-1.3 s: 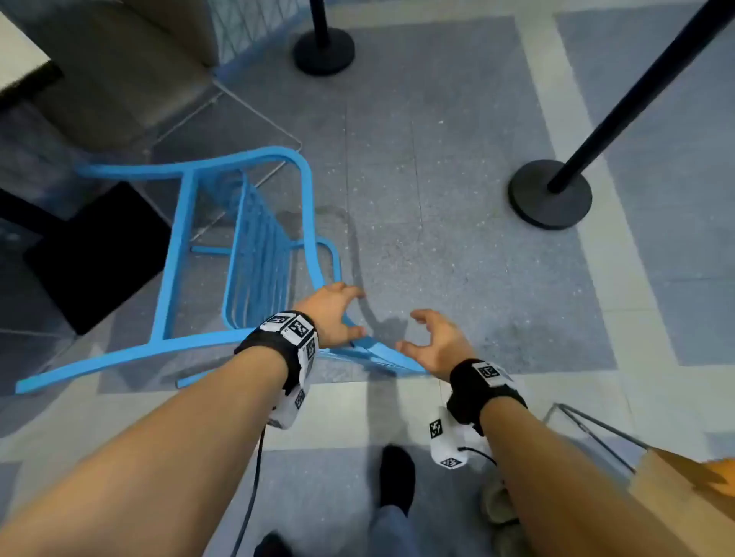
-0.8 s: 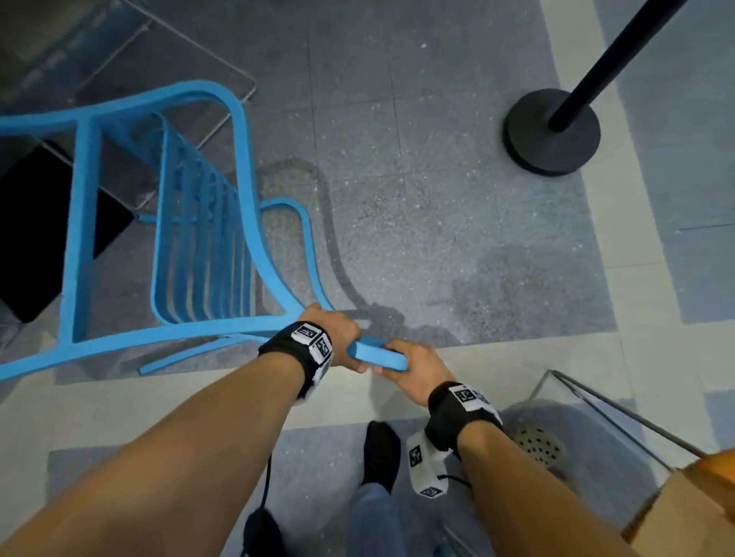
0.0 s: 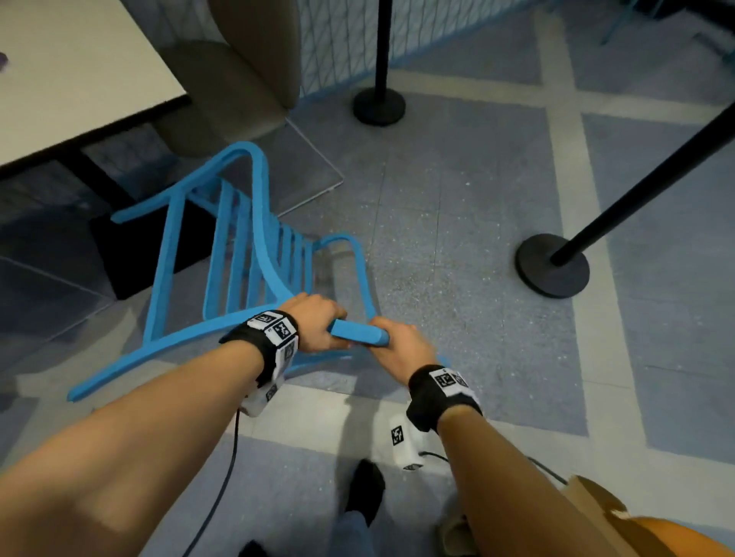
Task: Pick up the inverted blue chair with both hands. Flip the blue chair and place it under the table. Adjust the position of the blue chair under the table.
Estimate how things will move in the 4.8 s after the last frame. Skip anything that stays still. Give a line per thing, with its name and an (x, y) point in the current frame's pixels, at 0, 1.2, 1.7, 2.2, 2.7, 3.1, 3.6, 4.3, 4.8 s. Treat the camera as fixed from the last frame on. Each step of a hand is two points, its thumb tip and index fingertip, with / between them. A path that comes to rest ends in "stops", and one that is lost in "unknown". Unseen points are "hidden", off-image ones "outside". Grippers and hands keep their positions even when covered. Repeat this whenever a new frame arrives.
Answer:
blue slatted chair: (253, 264) (8, 394) (22, 400) (16, 452) (17, 493) (4, 554) outside outside outside
left hand: (354, 346)/(333, 333) outside outside outside outside outside outside outside outside
right hand: (363, 342)/(367, 340) (69, 497)/(66, 488) (144, 491)/(118, 489) (124, 484)/(110, 492) (172, 519)/(191, 493) outside/(198, 520) outside/(168, 503) (60, 440)/(127, 410) (45, 382)/(115, 364)

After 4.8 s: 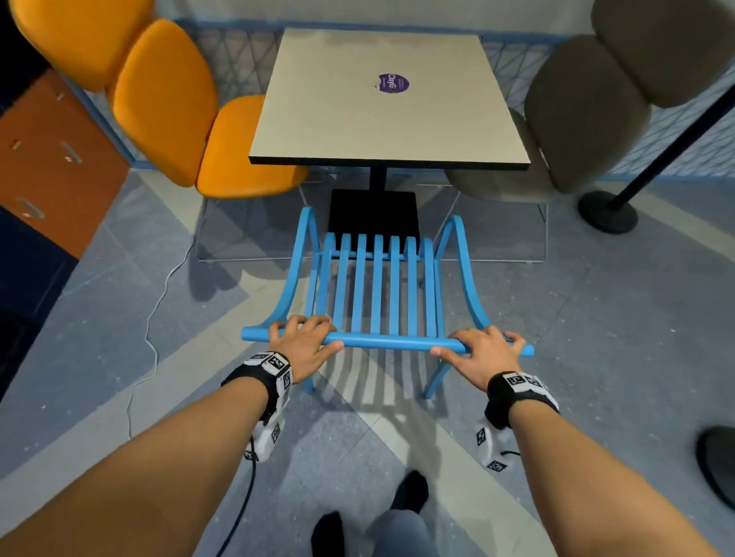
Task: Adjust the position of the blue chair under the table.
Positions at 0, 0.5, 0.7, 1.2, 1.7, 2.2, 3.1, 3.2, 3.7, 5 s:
blue slatted chair: (377, 296) (395, 259) (400, 253) (406, 244) (392, 242) (401, 257) (402, 269) (398, 269) (391, 275) (388, 244)
left hand: (341, 341)/(335, 335) (353, 303)/(340, 302) (356, 298)/(339, 300) (366, 287)/(352, 293) (340, 279)/(317, 272) (335, 297)/(300, 292) (337, 315)/(302, 301) (336, 315)/(301, 300) (335, 319)/(323, 310) (335, 277)/(325, 284)
right hand: (436, 345)/(450, 350) (440, 304)/(454, 314) (442, 299)/(456, 310) (450, 283)/(461, 293) (448, 278)/(459, 288) (474, 302)/(493, 311) (472, 309)/(487, 315) (470, 311)/(478, 314) (455, 328)/(469, 316) (437, 287)/(444, 287)

